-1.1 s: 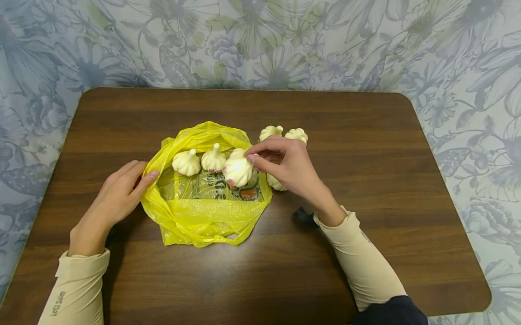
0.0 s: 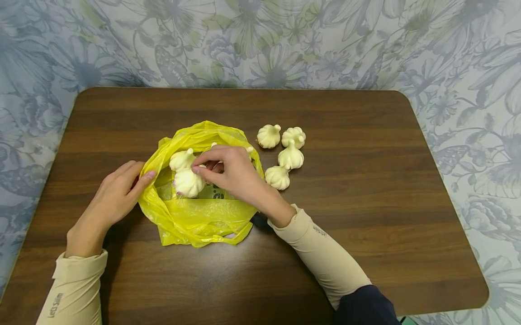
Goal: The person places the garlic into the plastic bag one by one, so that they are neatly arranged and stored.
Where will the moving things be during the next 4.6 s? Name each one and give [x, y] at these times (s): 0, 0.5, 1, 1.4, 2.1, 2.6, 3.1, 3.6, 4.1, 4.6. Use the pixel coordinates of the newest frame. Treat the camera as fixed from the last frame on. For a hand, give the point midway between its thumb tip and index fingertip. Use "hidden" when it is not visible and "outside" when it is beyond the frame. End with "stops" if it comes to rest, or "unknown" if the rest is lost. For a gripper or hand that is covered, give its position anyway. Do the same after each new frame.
white garlic bulb: [189, 182] [174, 187] [171, 188] [169, 187] [173, 189] stops
right hand: [192, 169] [177, 178] [174, 175] [175, 183] [177, 186] [175, 184] [190, 179] [214, 166] [242, 156] [284, 134]

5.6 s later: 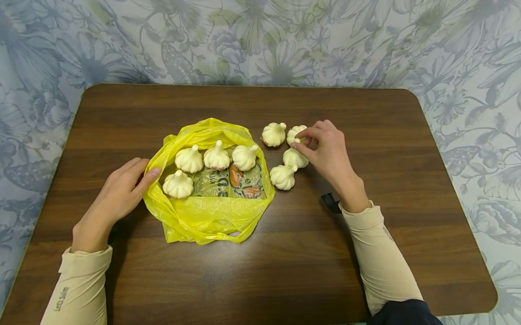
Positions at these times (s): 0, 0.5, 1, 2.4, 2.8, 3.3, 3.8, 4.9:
white garlic bulb: [296, 157] [298, 154] [300, 149] [240, 171] [224, 171] [208, 177] [206, 184] [206, 183]
right hand: [296, 142] [301, 141] [306, 135] [240, 158] [221, 159] [205, 165] [201, 174] [232, 164]

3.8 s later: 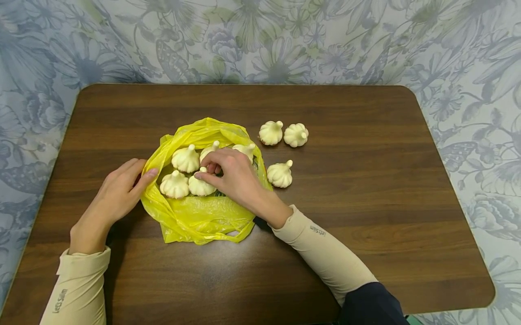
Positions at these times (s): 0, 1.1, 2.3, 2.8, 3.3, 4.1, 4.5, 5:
white garlic bulb: [279, 175] [279, 175] [279, 175] [283, 176] [280, 168] [244, 175] [235, 179] [233, 182]
right hand: [198, 173] [228, 162] [282, 157] [283, 163] [284, 156] [246, 164] [235, 169] [230, 173]

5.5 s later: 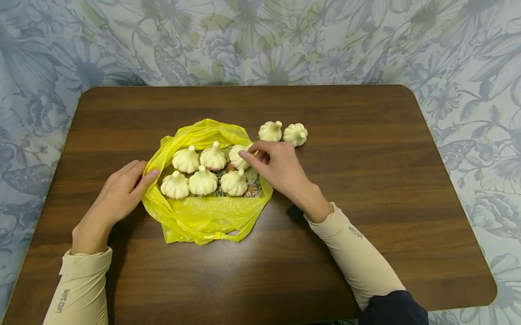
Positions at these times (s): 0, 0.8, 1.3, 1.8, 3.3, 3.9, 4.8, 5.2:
white garlic bulb: [296, 135] [296, 135] [294, 135] [297, 136] [267, 141] [240, 167] [216, 209] [205, 215]
left hand: [155, 172] [155, 172] [155, 173] [155, 173] [156, 176] [156, 175] [160, 184] [160, 185]
right hand: [244, 156] [298, 130] [301, 129] [310, 127] [283, 135] [252, 163] [225, 206] [212, 213]

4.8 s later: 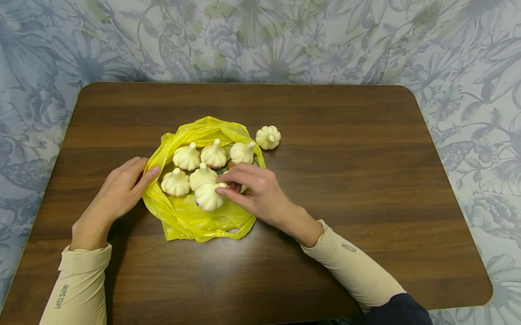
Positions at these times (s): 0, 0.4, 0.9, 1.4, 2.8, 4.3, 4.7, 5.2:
white garlic bulb: [209, 196] [198, 202] [194, 208] stops
white garlic bulb: [268, 137] [268, 137] [268, 137] [268, 137] [268, 137] [277, 132] [283, 134] [283, 133]
right hand: [216, 190] [203, 197] [195, 203] [208, 182] [277, 134] [285, 127] [292, 124] [295, 122]

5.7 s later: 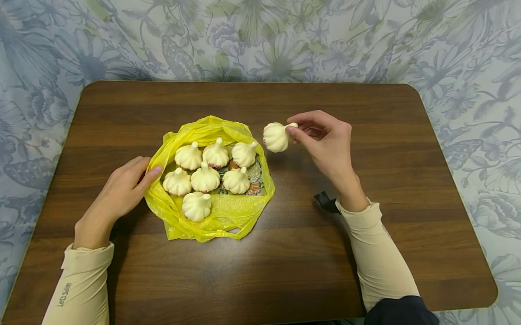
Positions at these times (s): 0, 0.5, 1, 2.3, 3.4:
white garlic bulb: [276, 137] [250, 156] [235, 182] [229, 207] [232, 207]
right hand: [290, 125] [262, 147] [242, 174] [226, 201] [274, 140]

